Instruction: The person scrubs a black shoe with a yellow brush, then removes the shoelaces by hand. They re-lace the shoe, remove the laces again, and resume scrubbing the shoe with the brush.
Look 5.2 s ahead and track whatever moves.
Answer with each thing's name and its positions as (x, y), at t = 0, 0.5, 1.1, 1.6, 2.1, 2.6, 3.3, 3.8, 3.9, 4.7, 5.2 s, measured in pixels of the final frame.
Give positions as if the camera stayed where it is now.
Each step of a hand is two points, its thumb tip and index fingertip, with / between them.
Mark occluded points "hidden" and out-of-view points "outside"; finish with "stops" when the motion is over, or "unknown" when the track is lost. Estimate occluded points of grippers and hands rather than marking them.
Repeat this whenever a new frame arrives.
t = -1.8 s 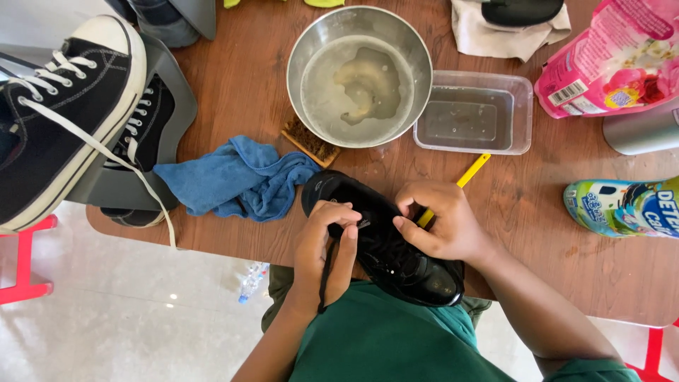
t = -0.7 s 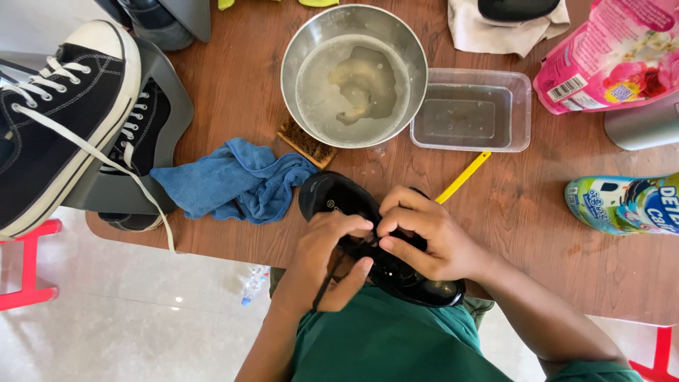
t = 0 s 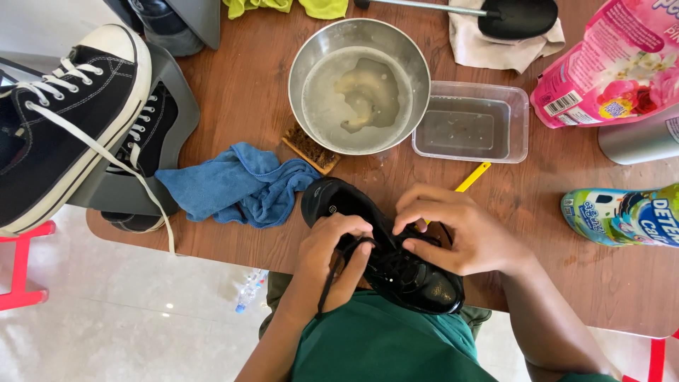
black leather shoe: (383, 249) (383, 248) (384, 242) (379, 246) (367, 251) (381, 250) (370, 244) (372, 235) (371, 235) (371, 233) (367, 229)
black shoelace: (390, 255) (387, 250) (382, 245) (379, 242) (389, 223) (356, 261) (377, 255) (382, 246) (381, 245) (375, 237) (391, 249)
yellow brush: (459, 190) (459, 190) (459, 190) (459, 190) (459, 190) (459, 190) (459, 190) (469, 192) (472, 204) stops
left hand: (367, 243)/(373, 231) (387, 247)/(383, 246) (385, 266)/(379, 256) (367, 263)/(380, 251) (328, 247)/(349, 238) (310, 254)/(325, 252) (331, 273)/(331, 279) (330, 256)/(338, 261) (335, 252)/(340, 259) (348, 251)/(340, 255) (336, 237)/(331, 248)
right hand: (402, 241)/(395, 236) (391, 235)/(404, 240) (394, 235)/(394, 235) (385, 246)/(382, 237) (379, 250)/(373, 256) (409, 320)/(373, 299) (389, 283)/(388, 280) (415, 252)/(448, 269) (419, 254)/(418, 251) (377, 253)/(374, 249) (531, 281)/(510, 293)

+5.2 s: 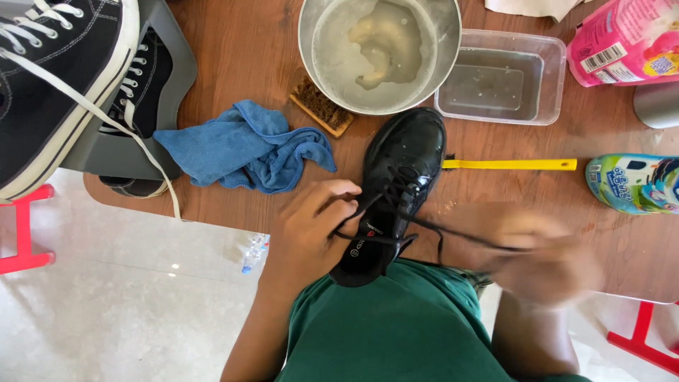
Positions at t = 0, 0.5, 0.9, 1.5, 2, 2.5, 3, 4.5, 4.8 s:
black shoelace: (407, 215) (394, 201) (392, 199) (393, 200) (391, 195) (397, 200) (417, 202) (401, 195) (399, 200)
left hand: (356, 204)/(350, 216) (355, 205)/(346, 217) (364, 204)/(359, 214) (360, 204)/(357, 209) (345, 201)/(348, 210) (353, 201)/(349, 213) (344, 208)/(387, 188) (397, 200)/(395, 209) (386, 201)/(390, 211)
right hand: (556, 249)/(533, 261) (399, 225)/(404, 200) (399, 205)/(397, 198) (406, 207)/(402, 202) (387, 224)/(393, 209) (408, 216)/(404, 222) (437, 218)/(447, 207) (404, 221)/(392, 195) (403, 224)/(394, 197)

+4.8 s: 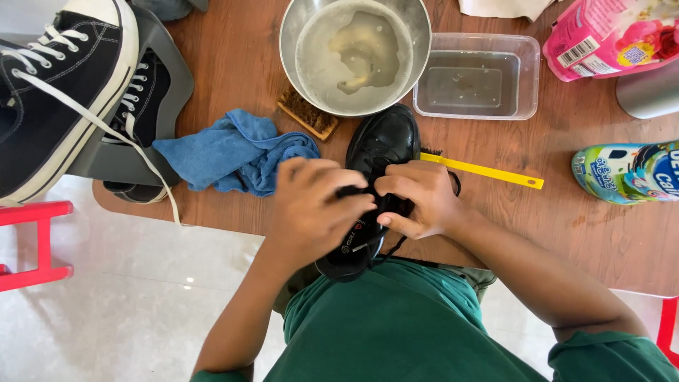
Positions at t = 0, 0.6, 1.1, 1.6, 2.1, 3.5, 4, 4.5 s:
black shoelace: (371, 193) (374, 190) (353, 181) (375, 190) (344, 181) (375, 187) (359, 178) (359, 177)
left hand: (359, 195)/(363, 204) (373, 195)/(370, 198) (309, 161)/(312, 174) (372, 193)/(366, 193) (281, 161)/(282, 170) (370, 189)/(369, 199) (334, 175)/(340, 187) (364, 196)/(338, 190)
right hand: (379, 218)/(373, 193) (406, 188)/(375, 192) (412, 186)/(378, 189) (415, 190)/(384, 191) (416, 192)/(388, 194) (396, 185)/(388, 194) (392, 184)/(388, 195) (380, 182)/(374, 179)

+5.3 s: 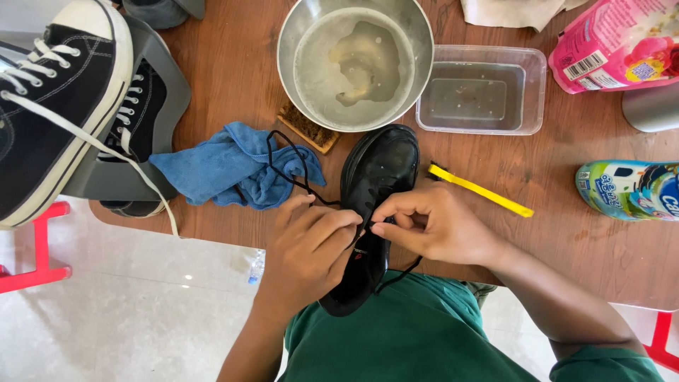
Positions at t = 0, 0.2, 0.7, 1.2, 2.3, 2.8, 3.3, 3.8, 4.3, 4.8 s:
black leather shoe: (369, 218) (364, 217) (376, 222) (373, 227) (362, 218) (366, 221) (364, 220) (365, 221) (354, 217) (358, 215)
black shoelace: (367, 219) (374, 218) (380, 233) (394, 245) (379, 231) (381, 252) (399, 268) (402, 272) (396, 270) (410, 274)
left hand: (352, 222)/(355, 238) (344, 221)/(344, 228) (354, 229)/(360, 241) (345, 231)/(348, 241) (338, 227)/(339, 239) (338, 221)/(339, 240) (343, 221)/(348, 240) (348, 221)/(352, 234) (331, 215)/(333, 225) (343, 216)/(365, 207)
right hand: (381, 230)/(377, 230) (392, 229)/(388, 239) (381, 245)/(393, 249) (413, 249)/(457, 255) (373, 241)/(381, 231) (397, 261)/(403, 280) (368, 235)/(374, 216) (375, 231)/(372, 235) (401, 264)/(408, 276) (388, 234)/(397, 226)

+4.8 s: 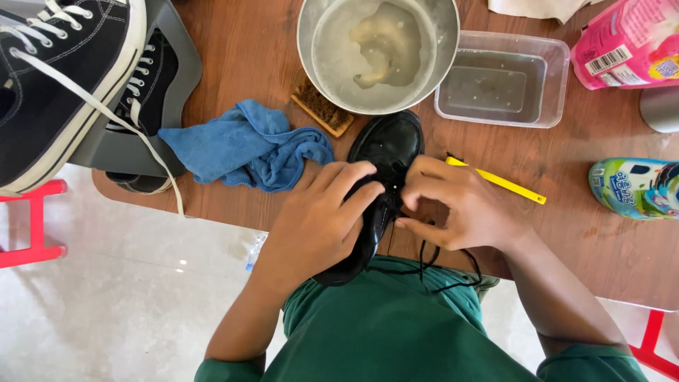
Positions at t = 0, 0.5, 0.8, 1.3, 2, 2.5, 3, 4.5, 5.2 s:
black shoelace: (422, 260) (424, 254) (411, 246) (377, 212) (393, 242) (361, 198) (387, 232) (384, 207) (347, 185)
left hand: (357, 199)/(379, 190) (379, 194)/(375, 203) (360, 174)/(360, 178) (327, 186)/(318, 200) (368, 195)/(366, 208) (284, 178)/(281, 168) (364, 204)/(365, 216) (373, 199)/(371, 210) (327, 187)/(342, 170)
right hand: (400, 219)/(411, 211) (399, 215)/(380, 200) (399, 219)/(383, 203) (393, 224)/(375, 206) (388, 218)/(378, 195) (385, 217)/(380, 190) (382, 220)/(387, 197) (391, 216)/(387, 195) (392, 209)/(390, 197)

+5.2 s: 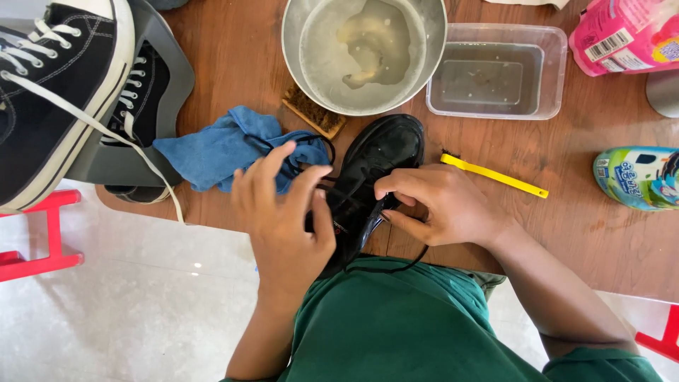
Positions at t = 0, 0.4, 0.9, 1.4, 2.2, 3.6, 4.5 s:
black shoelace: (334, 191) (334, 160) (332, 159) (328, 178) (317, 161) (338, 161) (336, 160)
left hand: (315, 193)/(328, 176) (362, 201)/(364, 210) (349, 191)/(353, 204) (321, 185)/(326, 192) (332, 205)/(332, 199) (329, 197)/(344, 194) (331, 198)/(340, 193)
right hand: (384, 212)/(380, 200) (389, 224)/(378, 200) (380, 213)/(378, 200) (377, 210)/(380, 201) (371, 190)/(379, 196) (379, 212)/(389, 200) (371, 207)/(386, 198)

